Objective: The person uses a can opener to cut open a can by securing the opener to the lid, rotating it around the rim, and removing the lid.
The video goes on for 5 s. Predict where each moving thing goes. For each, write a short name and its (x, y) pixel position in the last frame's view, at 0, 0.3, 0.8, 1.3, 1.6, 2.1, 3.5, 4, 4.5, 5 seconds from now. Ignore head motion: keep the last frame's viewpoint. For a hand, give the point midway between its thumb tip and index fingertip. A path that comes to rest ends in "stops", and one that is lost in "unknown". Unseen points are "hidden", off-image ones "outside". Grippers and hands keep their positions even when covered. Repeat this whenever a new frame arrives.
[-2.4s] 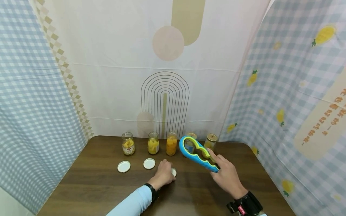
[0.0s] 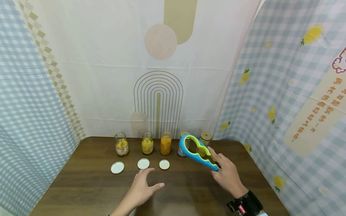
blue and green jar opener: (198, 152) (200, 151) (198, 151) (199, 150) (198, 150) (197, 149) (196, 149) (196, 151) (194, 151) (182, 152)
glass jar with blue label: (183, 146) (183, 146) (183, 146) (183, 146) (183, 146) hidden (185, 156) (171, 168) (166, 170) (170, 169)
gold jar lid with white inside: (185, 134) (185, 134) (185, 134) (185, 134) (185, 134) hidden (187, 144) (172, 156) (169, 158) (174, 156)
left hand: (161, 176) (156, 176) (154, 176) (166, 168) (179, 155) unknown
right hand: (212, 157) (213, 157) (212, 155) (212, 155) (211, 154) (209, 154) (209, 153) (207, 156) (206, 156) (197, 156)

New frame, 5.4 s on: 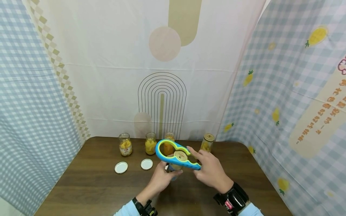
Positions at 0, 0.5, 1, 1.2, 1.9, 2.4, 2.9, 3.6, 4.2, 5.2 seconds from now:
blue and green jar opener: (177, 155) (176, 158) (176, 160) (176, 160) (177, 164) (176, 168) (176, 166) (203, 155) (207, 157) (212, 153)
glass jar with blue label: (175, 170) (175, 171) (175, 173) (175, 173) (176, 177) (176, 181) (176, 180) (160, 172) (158, 173) (177, 169)
gold jar lid with white inside: (180, 156) (180, 158) (179, 160) (179, 160) (181, 163) (180, 168) (180, 166) (205, 156) (210, 157) (214, 154)
left hand: (181, 162) (181, 165) (180, 168) (180, 168) (181, 171) (181, 175) (180, 175) (165, 167) (163, 169) (183, 165)
right hand: (191, 158) (190, 160) (190, 162) (190, 162) (192, 163) (191, 165) (192, 164) (216, 160) (220, 163) (224, 160)

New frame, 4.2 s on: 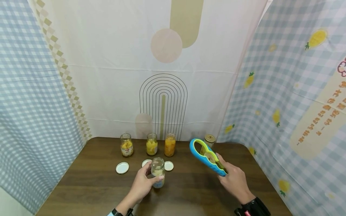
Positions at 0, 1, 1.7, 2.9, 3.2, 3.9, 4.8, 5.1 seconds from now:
blue and green jar opener: (208, 157) (212, 154) (212, 154) (204, 157) (202, 157) stops
glass jar with blue label: (158, 173) (178, 169) (185, 162) (187, 144) stops
gold jar lid with white inside: (210, 157) (214, 154) (214, 155) (206, 157) (204, 157) stops
left hand: (163, 169) (183, 165) (189, 158) (187, 144) (186, 145) (187, 145) (176, 183) (167, 186)
right hand: (220, 163) (224, 161) (223, 161) (215, 163) (213, 162) stops

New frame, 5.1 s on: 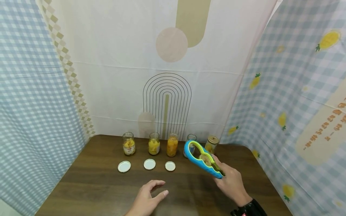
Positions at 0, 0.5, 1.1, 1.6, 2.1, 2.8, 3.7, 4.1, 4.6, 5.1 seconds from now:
blue and green jar opener: (203, 158) (200, 159) (189, 171) (187, 174) (186, 174) (201, 158) (214, 154) stops
gold jar lid with white inside: (205, 160) (203, 160) (193, 173) (190, 175) (189, 176) (169, 173) (177, 190) (187, 189) (190, 181) (189, 172)
left hand: (170, 188) (174, 185) (190, 168) (191, 168) (189, 168) (174, 170) (183, 189) (190, 190) (194, 182) (193, 173)
right hand: (214, 164) (212, 165) (203, 175) (200, 175) (199, 175) (214, 163) (221, 160) stops

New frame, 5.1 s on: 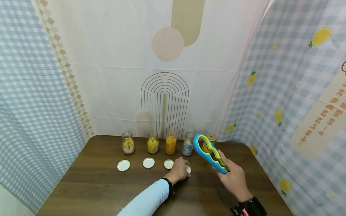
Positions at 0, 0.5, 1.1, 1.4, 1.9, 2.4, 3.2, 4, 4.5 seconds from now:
blue and green jar opener: (210, 154) (209, 153) (206, 155) (207, 154) (210, 154) (215, 157) (216, 158) (221, 154) (226, 154)
left hand: (192, 171) (192, 166) (192, 165) (193, 165) (187, 168) (163, 182) (161, 186) (196, 169) (209, 150)
right hand: (217, 159) (217, 159) (213, 160) (214, 159) (218, 160) (222, 162) (224, 164) (229, 159) (232, 159)

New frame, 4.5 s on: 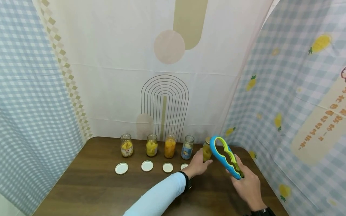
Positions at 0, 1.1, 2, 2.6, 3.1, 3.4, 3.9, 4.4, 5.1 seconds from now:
blue and green jar opener: (226, 157) (228, 157) (227, 157) (222, 158) (201, 158) (188, 161) (183, 163) (183, 164) (179, 171)
gold-lidded jar of yellow fruit: (207, 150) (209, 149) (194, 174) (183, 177) (181, 173) (183, 172) (182, 175) (182, 175) (180, 183)
left hand: (208, 154) (211, 147) (197, 169) (186, 173) (185, 168) (187, 167) (188, 171) (188, 172) (185, 176)
right hand: (232, 163) (234, 163) (234, 163) (228, 163) (210, 162) (200, 164) (196, 168) (198, 168) (194, 169)

